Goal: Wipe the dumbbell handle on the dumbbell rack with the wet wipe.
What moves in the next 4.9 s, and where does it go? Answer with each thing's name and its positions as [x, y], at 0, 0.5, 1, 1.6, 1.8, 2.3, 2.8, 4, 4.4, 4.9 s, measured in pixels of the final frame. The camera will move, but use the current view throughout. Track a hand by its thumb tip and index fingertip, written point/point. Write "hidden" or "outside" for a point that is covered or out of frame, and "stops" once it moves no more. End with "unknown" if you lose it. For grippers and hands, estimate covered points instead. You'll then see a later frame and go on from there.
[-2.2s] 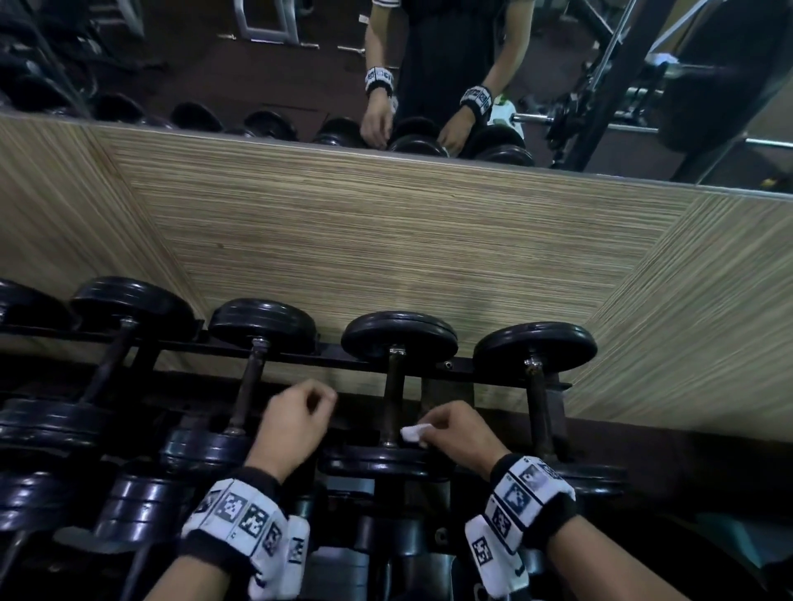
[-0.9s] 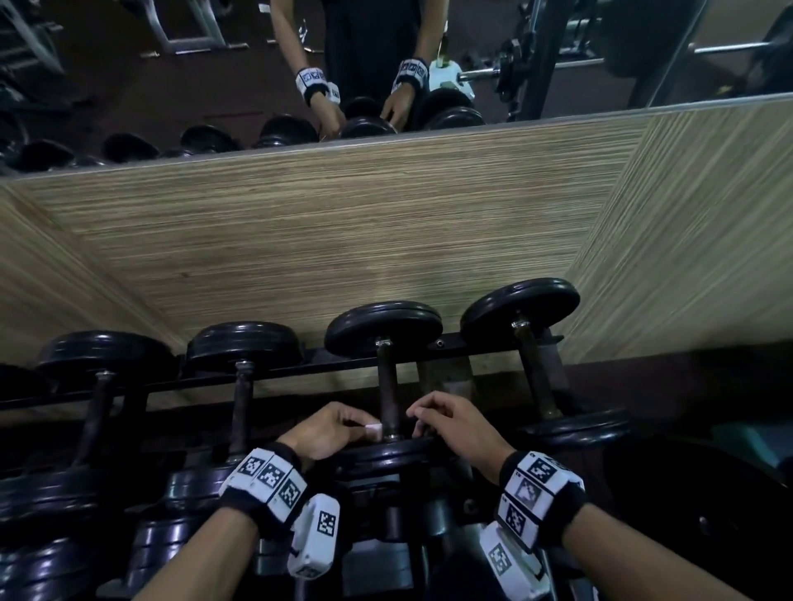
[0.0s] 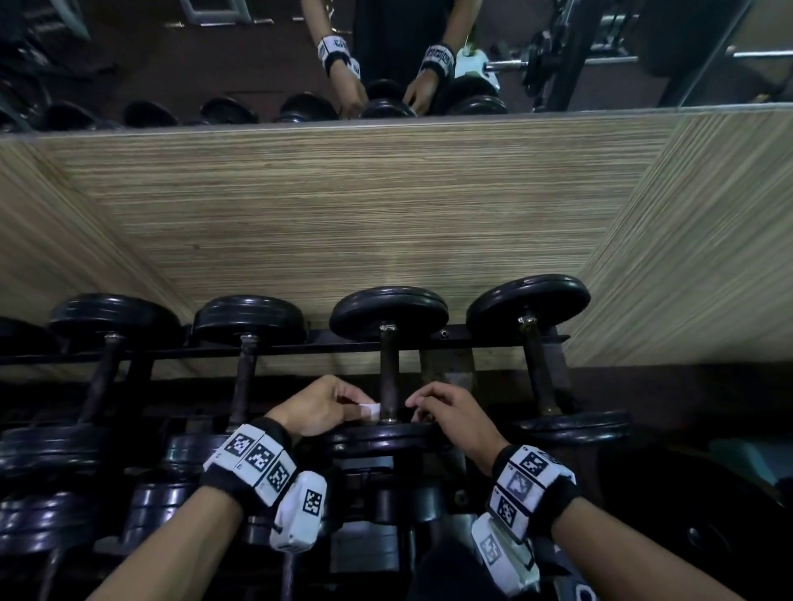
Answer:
white wet wipe: [370, 410] [369, 413] [396, 372] [406, 345] [408, 340] [390, 336] [409, 340] [403, 336] [377, 350] [375, 343]
left hand: [373, 409]/[378, 413] [375, 411]/[379, 417] [387, 373]/[378, 370] [359, 364]/[361, 368] [358, 364]/[361, 367] [361, 366]/[363, 369] [362, 364]/[364, 367] [365, 365]/[368, 367] [373, 355]/[376, 343] [369, 352]/[377, 354]
right hand: [417, 398]/[407, 406] [418, 399]/[408, 407] [398, 371]/[402, 379] [399, 348]/[396, 350] [399, 337]/[399, 345] [399, 338]/[394, 341] [405, 333]/[404, 348] [407, 332]/[403, 340] [385, 349]/[378, 346] [412, 345]/[400, 347]

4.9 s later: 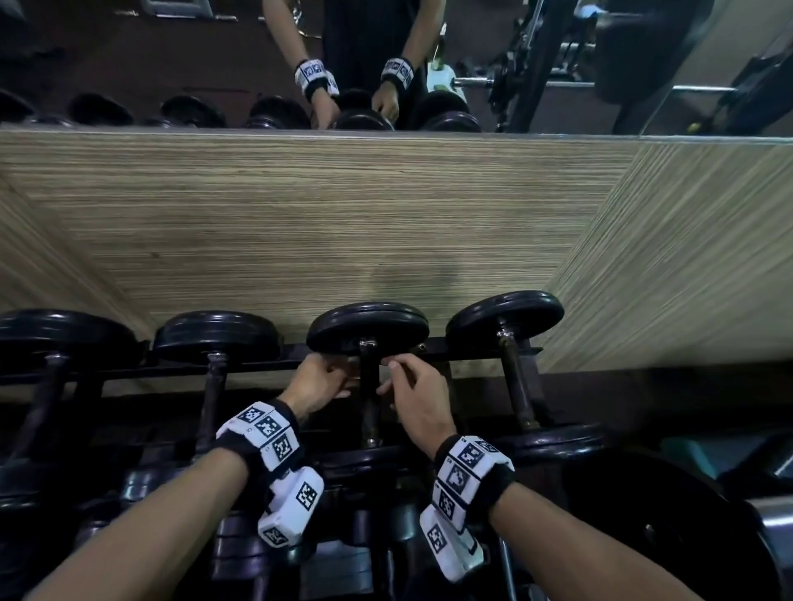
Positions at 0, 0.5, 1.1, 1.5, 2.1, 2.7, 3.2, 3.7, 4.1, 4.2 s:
white wet wipe: [356, 361] [353, 354] [349, 357] [366, 348] [351, 355] [372, 355] [391, 362] [389, 370] [387, 373] [388, 381]
left hand: [348, 368]/[356, 370] [352, 358]/[359, 352] [343, 361]/[354, 362] [363, 353]/[367, 351] [349, 362]/[358, 362] [369, 357]/[371, 350] [234, 390]/[230, 389] [238, 415]/[228, 426] stops
right hand: [394, 362]/[381, 365] [393, 363]/[380, 367] [393, 362]/[381, 368] [397, 364]/[386, 373] [396, 364]/[387, 374] [370, 366]/[371, 353] [384, 362]/[383, 364] [385, 370]/[377, 366] [386, 370]/[378, 370] [389, 378]/[382, 384]

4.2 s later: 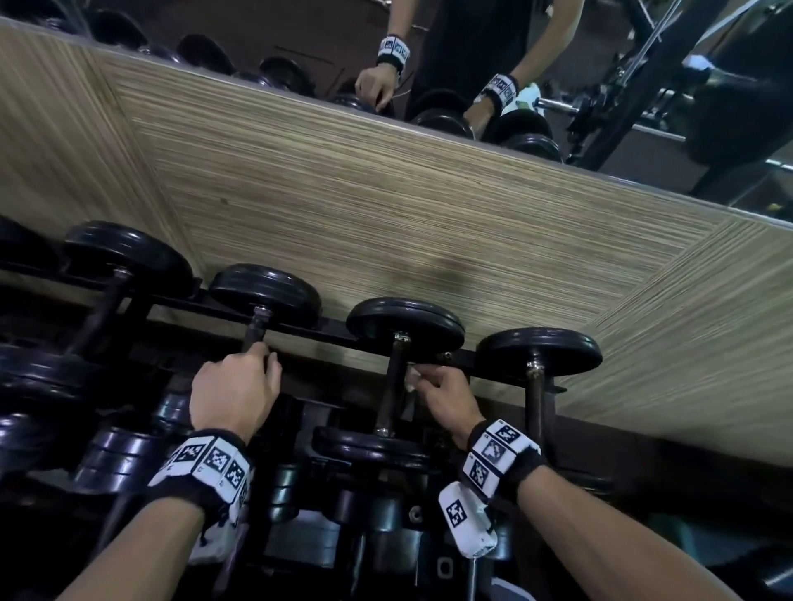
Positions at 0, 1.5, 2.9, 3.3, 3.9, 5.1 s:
white wet wipe: [411, 378] [405, 418] [405, 420] [409, 388] [405, 382] [390, 370]
left hand: [271, 369]/[259, 377] [290, 366]/[282, 372] [288, 363]/[282, 364] [288, 363]/[282, 364] [288, 364]/[281, 367] [284, 368]/[278, 371]
right hand: [413, 376]/[405, 379] [401, 419]/[396, 420] [405, 420]/[400, 424] [410, 392]/[403, 393] [405, 389]/[397, 382] [391, 371]/[382, 367]

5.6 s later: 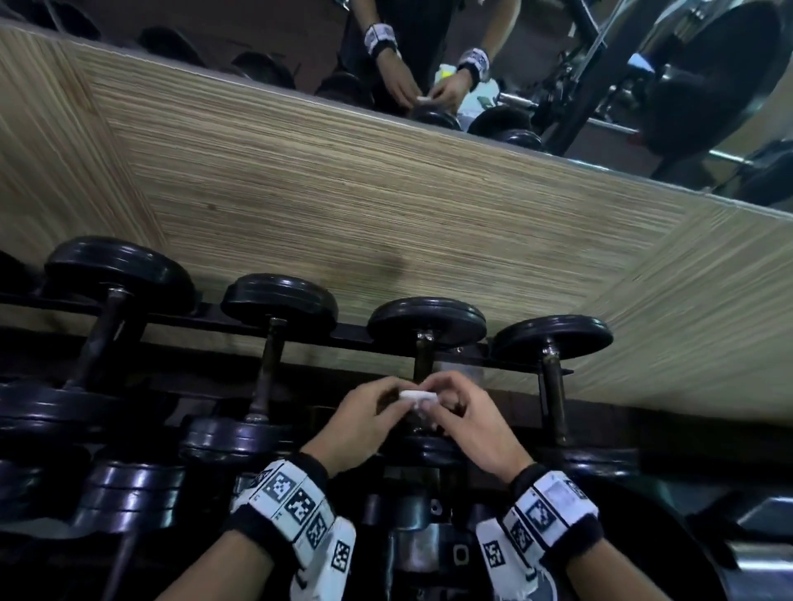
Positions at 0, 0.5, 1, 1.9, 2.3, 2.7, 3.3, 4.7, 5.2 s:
white wet wipe: [418, 398] [407, 349] [405, 362] [405, 365] [405, 366] [404, 385] [404, 408] hidden [367, 402]
left hand: [418, 403]/[422, 392] [404, 355]/[408, 348] [399, 369]/[411, 370] [406, 360]/[419, 355] [409, 370]/[421, 366] [406, 386]/[416, 386] [412, 410]/[416, 417] [407, 387]/[423, 385] [355, 401]/[358, 389]
right hand: [423, 405]/[422, 393] [459, 381]/[447, 386] [458, 386]/[449, 391] [465, 385]/[450, 392] [465, 386]/[450, 393] [464, 387]/[452, 393] [464, 386]/[452, 393] [463, 387]/[452, 394] [386, 379]/[383, 371]

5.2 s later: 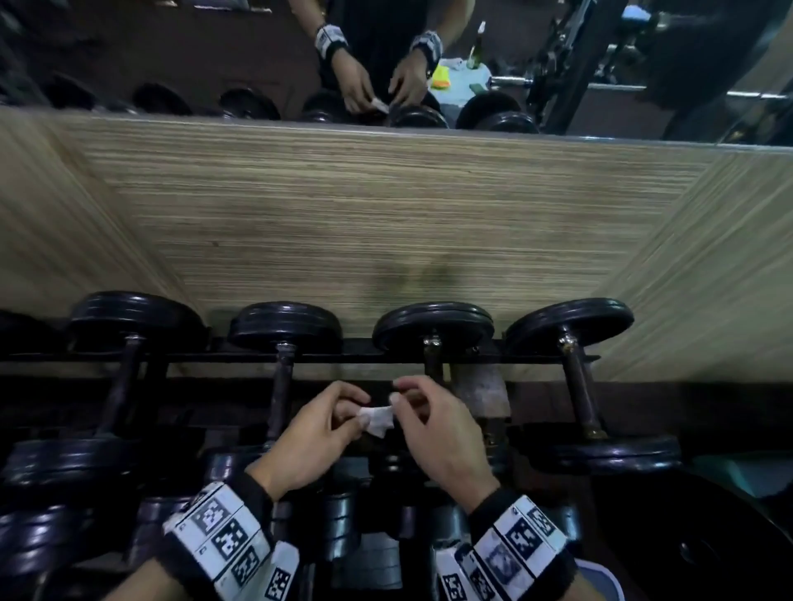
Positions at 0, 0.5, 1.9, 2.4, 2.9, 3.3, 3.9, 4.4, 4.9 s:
white wet wipe: [377, 419] [306, 416] [300, 437] [292, 437] [298, 438] [297, 434] [276, 436] [276, 422] [261, 428]
left hand: [365, 419]/[367, 406] [163, 414]/[167, 410] [116, 408]/[112, 427] [114, 407]/[110, 429] [113, 407]/[109, 430] [112, 407]/[112, 428] [114, 408]/[112, 430] [281, 426]/[286, 427] [267, 437]/[279, 438]
right hand: [392, 394]/[389, 385] [303, 413]/[300, 419] [291, 437]/[302, 441] [283, 437]/[288, 443] [291, 436]/[300, 441] [293, 439]/[293, 445] [268, 436]/[281, 437] [280, 425]/[284, 419] [301, 413]/[291, 421]

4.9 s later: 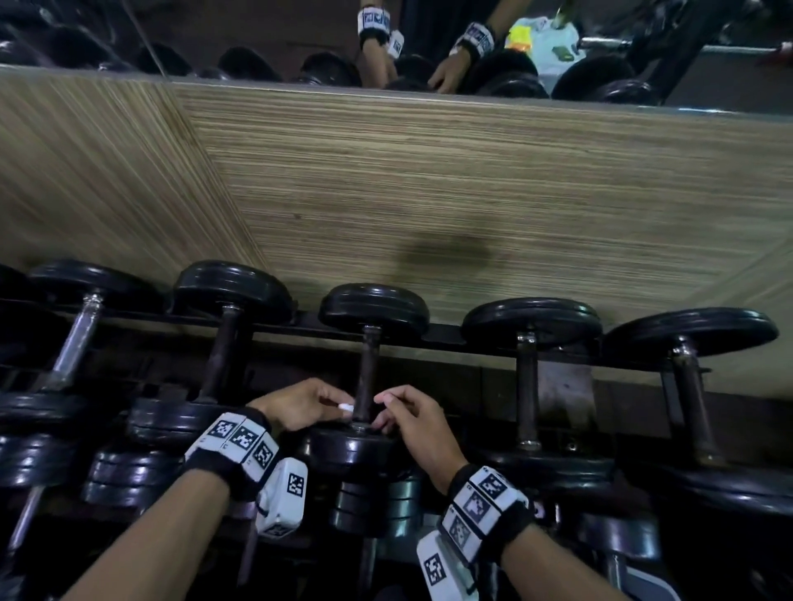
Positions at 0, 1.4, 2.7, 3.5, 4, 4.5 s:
white wet wipe: [346, 408] [350, 407] [392, 351] [373, 339] [388, 349] [379, 339]
left hand: [352, 418]/[363, 420] [349, 410]/[356, 419] [335, 381]/[346, 386] [342, 384]/[351, 394] stops
right hand: [387, 398]/[377, 405] [387, 406]/[377, 411] [388, 349]/[381, 352] [382, 338]/[373, 344] [382, 346]/[375, 346] [389, 337]/[380, 336]

